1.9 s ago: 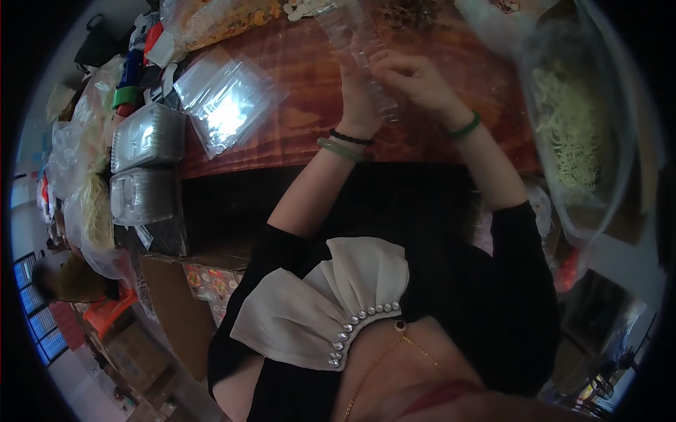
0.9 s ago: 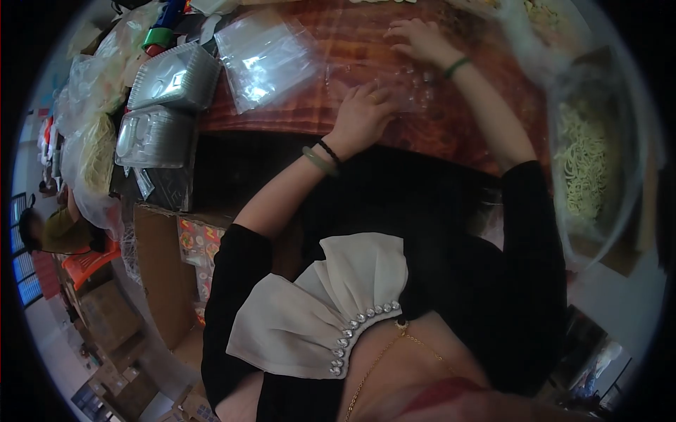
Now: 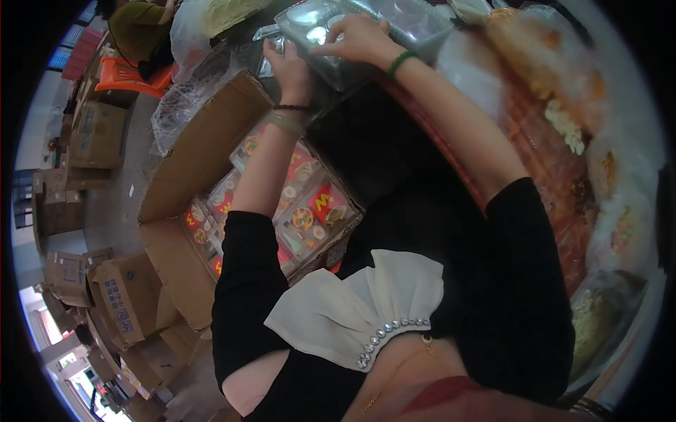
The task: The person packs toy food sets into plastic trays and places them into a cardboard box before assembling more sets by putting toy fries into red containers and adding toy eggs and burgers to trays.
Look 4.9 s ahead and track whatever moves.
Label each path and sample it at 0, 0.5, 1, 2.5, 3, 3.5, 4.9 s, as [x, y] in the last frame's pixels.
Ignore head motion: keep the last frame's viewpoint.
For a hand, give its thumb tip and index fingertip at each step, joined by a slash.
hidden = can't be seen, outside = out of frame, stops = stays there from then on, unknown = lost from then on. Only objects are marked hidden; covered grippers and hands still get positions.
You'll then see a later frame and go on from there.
clear plastic compartment tray: [322, 32] [315, 39] [329, 7] [544, 261] [545, 263] [541, 271] [541, 271]
left hand: [288, 41]/[270, 36] [310, 45]/[275, 37] [299, 25]/[247, 24] [536, 277]/[542, 281] [535, 276]/[541, 279] [607, 196]/[621, 191] unknown
right hand: [315, 57]/[333, 43] [323, 52]/[331, 42] outside [558, 287]/[567, 285] [510, 330]/[510, 332] [559, 301]/[570, 293] [626, 102]/[626, 96]

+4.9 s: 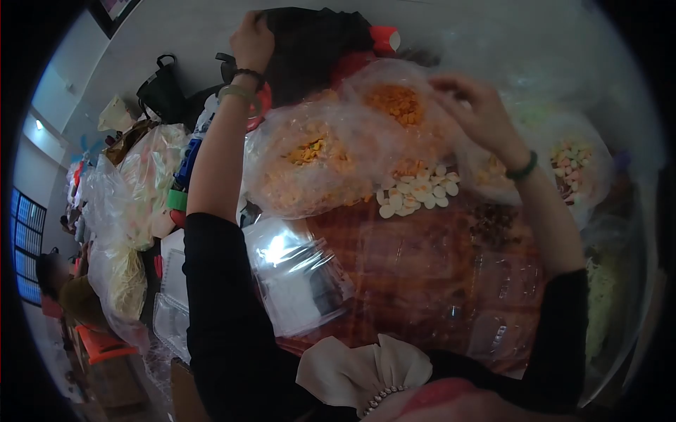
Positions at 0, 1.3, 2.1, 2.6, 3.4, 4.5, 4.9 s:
black plastic bag: [308, 47] [269, 72] [335, 46] [377, 44] hidden [345, 31] [345, 31]
stack of red fry containers: [382, 39] [346, 40] [516, 54] [547, 113] [528, 294] [557, 245] [544, 257]
stack of red fry containers: hidden hidden [456, 23] [457, 27] [431, 198] [387, 56] hidden
left hand: [264, 15]/[262, 12] [195, 71]/[199, 68] [327, 22]/outside [405, 53]/[419, 15] [491, 261]/[540, 240] [389, 69]/[393, 43] [473, 181]/[495, 145]
right hand: [437, 94]/[432, 82] [358, 49]/[359, 39] [547, 63]/[530, 58] [582, 121]/[560, 113] [541, 313]/[536, 266] [559, 255]/[550, 231] [551, 267]/[544, 236]

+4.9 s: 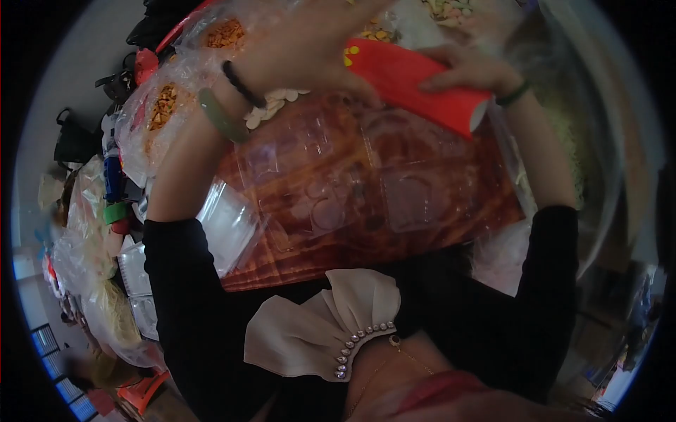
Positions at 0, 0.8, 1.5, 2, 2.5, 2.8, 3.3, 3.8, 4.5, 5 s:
stack of red fry containers: [414, 84] [487, 96] [472, 90] stops
red fry container with yellow logo: hidden hidden [513, 115] [537, 118] [513, 168] [515, 165] [517, 160] [523, 160] [535, 161] [532, 161]
left hand: [306, 54]/[310, 11] [487, 121]/[507, 82] [509, 132]/[514, 100] [542, 129]/[535, 119] [514, 172]/[515, 161] [516, 170]/[516, 160] [519, 165]/[515, 157] [526, 163]/[520, 156] [536, 162]/[532, 158] [534, 163]/[529, 157]
right hand: [423, 89]/[411, 67] [522, 135]/[521, 130] [523, 125]/[524, 125] [542, 158]/[545, 158] [542, 169]/[549, 159] [546, 170]/[550, 163] [552, 156]/[562, 151] [556, 174]/[561, 164] [553, 172]/[560, 154] [546, 163]/[555, 148]

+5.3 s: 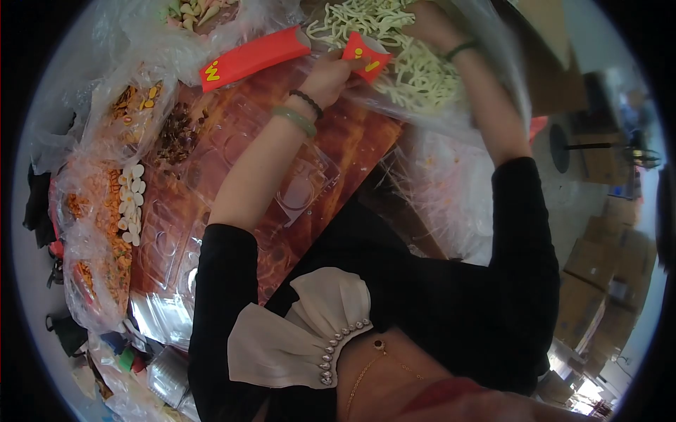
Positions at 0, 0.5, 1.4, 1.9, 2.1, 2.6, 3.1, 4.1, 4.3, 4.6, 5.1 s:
red fry container with yellow logo: [365, 58] [371, 59] [378, 40] [372, 42] [372, 38] [359, 37] [367, 43] [201, 151] [187, 166] [177, 178] [203, 186]
bunch of pale toy fries: hidden hidden [376, 22] [387, 29] [380, 27] [365, 21] [312, 40] [193, 121] [193, 132] [193, 151] [194, 173]
left hand: [367, 58]/[362, 55] [378, 59]/[370, 56] [384, 41]/[379, 33] [378, 42]/[369, 31] [379, 38]/[373, 27] [364, 37]/[360, 24] [378, 48]/[371, 34] [225, 139]/[210, 122] [207, 155]/[194, 138] [189, 172]/[177, 158] [219, 188]/[171, 160]
right hand: [399, 38]/[399, 19] [405, 47]/[403, 33] [392, 32]/[386, 23] [384, 31]/[377, 23] [382, 24]/[377, 17] [395, 18]/[402, 3] [382, 37]/[374, 33] [202, 128]/[195, 123] [189, 139]/[180, 133] [191, 157]/[187, 150] [199, 156]/[191, 145]

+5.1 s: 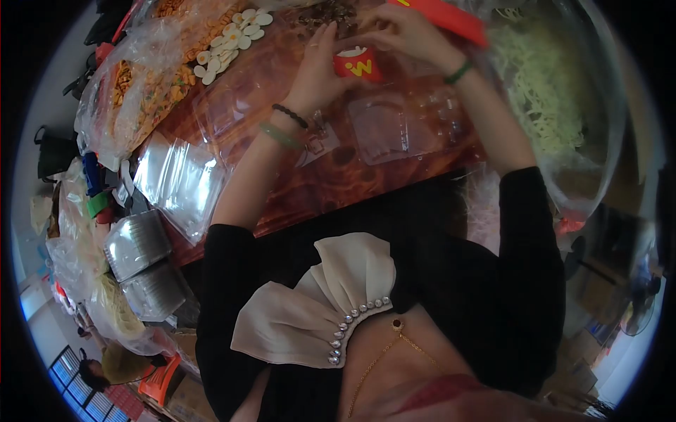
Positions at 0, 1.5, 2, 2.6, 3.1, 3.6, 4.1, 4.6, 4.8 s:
red fry container with yellow logo: hidden [512, 45] [518, 67] [538, 83] [532, 73] [536, 74] [535, 77] [534, 74] [538, 83]
left hand: [361, 81]/[338, 25] [522, 48]/[515, 42] [529, 71]/[523, 64] [546, 89]/[539, 80] [540, 80]/[535, 67] [543, 83]/[542, 73] [541, 84]/[541, 73] [543, 83]/[542, 72] [545, 90]/[545, 78]
right hand: [368, 43]/[365, 30] [544, 90]/[550, 85] [546, 88]/[550, 80] [550, 83]/[551, 71] [547, 72]/[546, 64] [548, 75]/[549, 70] [547, 75]/[545, 72] [556, 79]/[553, 70] [557, 69]/[554, 61]

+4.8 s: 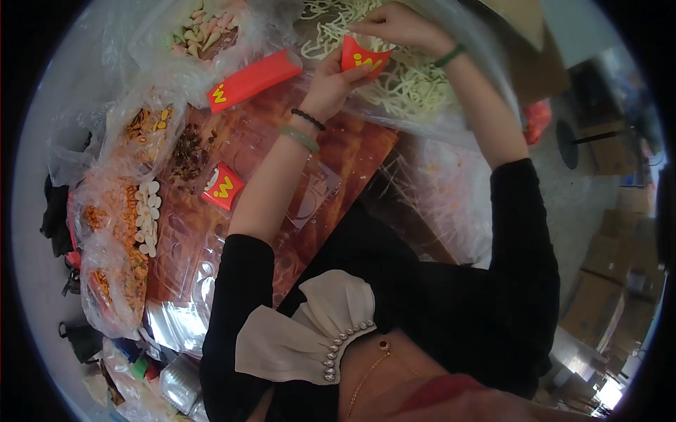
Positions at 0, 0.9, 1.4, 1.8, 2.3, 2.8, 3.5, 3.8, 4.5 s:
stack of red fry containers: [254, 80] [254, 80] [254, 80] [251, 81] [241, 80] [236, 83] stops
red fry container with yellow logo: [364, 59] [255, 120] [276, 232] [272, 226] stops
red fry container with yellow logo: hidden hidden hidden hidden [288, 57] [304, 45] [294, 54] [302, 52] [338, 61]
bunch of pale toy fries: [372, 43] hidden hidden hidden [260, 213] [260, 213] [260, 213] [260, 213] hidden
left hand: [367, 63]/[364, 49] [265, 130]/[250, 114] [291, 250]/[229, 229] [263, 199]/[206, 170] [298, 79]/[281, 43] [313, 51]/[310, 45] [300, 57]/[298, 49] [309, 56]/[307, 50] [348, 67]/[344, 53]
right hand: [361, 30]/[355, 25] [268, 102]/[258, 94] [260, 225]/[250, 220] [285, 77]/[284, 66] [302, 63]/[306, 60] [377, 17]/[371, 15] [397, 3]/outside [387, 42]/[384, 24] outside

